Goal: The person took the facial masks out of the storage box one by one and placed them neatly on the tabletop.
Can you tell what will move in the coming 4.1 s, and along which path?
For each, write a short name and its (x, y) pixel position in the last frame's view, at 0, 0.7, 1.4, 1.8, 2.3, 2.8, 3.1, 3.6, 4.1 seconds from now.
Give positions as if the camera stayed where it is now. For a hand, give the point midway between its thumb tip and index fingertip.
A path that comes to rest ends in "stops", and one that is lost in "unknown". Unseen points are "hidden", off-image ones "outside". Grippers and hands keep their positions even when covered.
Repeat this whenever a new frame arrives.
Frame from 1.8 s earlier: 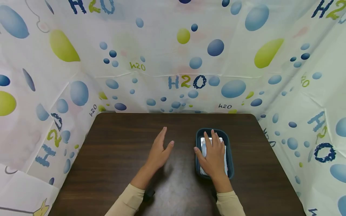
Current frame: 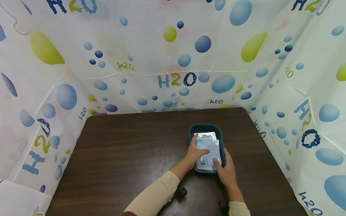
light blue facial mask packet: (208, 155) (209, 154) (210, 150) (208, 147) (202, 137) (188, 125) (179, 124) (173, 132) (176, 135)
left hand: (199, 142) (201, 144) (203, 144) (200, 141) (190, 133) (176, 122) (168, 120) (163, 128) (169, 133)

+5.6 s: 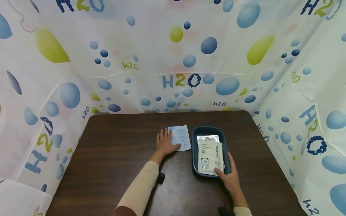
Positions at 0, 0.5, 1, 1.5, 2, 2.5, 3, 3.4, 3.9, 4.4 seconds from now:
left hand: (171, 136) (169, 129) (169, 122) (178, 118) (192, 122) (199, 134) (201, 138) (202, 140) (204, 142) (206, 144)

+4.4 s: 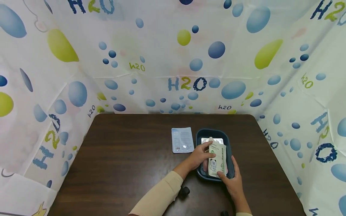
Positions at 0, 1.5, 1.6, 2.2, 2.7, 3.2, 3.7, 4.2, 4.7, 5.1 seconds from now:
cream panda facial mask packet: (217, 159) (210, 154) (210, 153) (206, 145) (197, 135) (182, 129) (166, 129) (159, 138) (158, 141) (158, 141)
left hand: (210, 148) (204, 143) (204, 142) (197, 133) (187, 124) (173, 118) (157, 119) (151, 128) (153, 134) (152, 136)

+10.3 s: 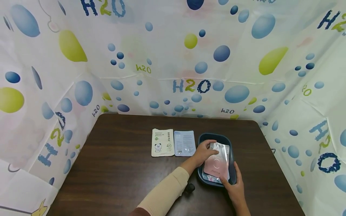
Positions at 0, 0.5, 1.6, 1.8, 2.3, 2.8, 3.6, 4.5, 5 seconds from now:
pink and silver facial mask packet: (217, 161) (217, 159) (219, 155) (219, 154) (215, 148) (211, 140) (192, 125) (157, 127) (146, 139)
left hand: (214, 146) (215, 148) (214, 146) (212, 144) (208, 137) (203, 129) (184, 113) (149, 115) (142, 130)

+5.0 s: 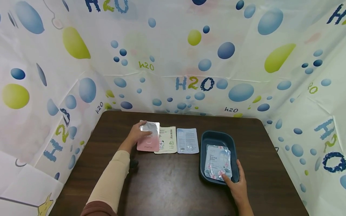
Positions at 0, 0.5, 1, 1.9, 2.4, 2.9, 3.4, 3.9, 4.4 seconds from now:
left hand: (145, 127) (142, 133) (141, 134) (145, 126) (167, 117) (199, 125) (213, 142) (213, 146) (218, 150)

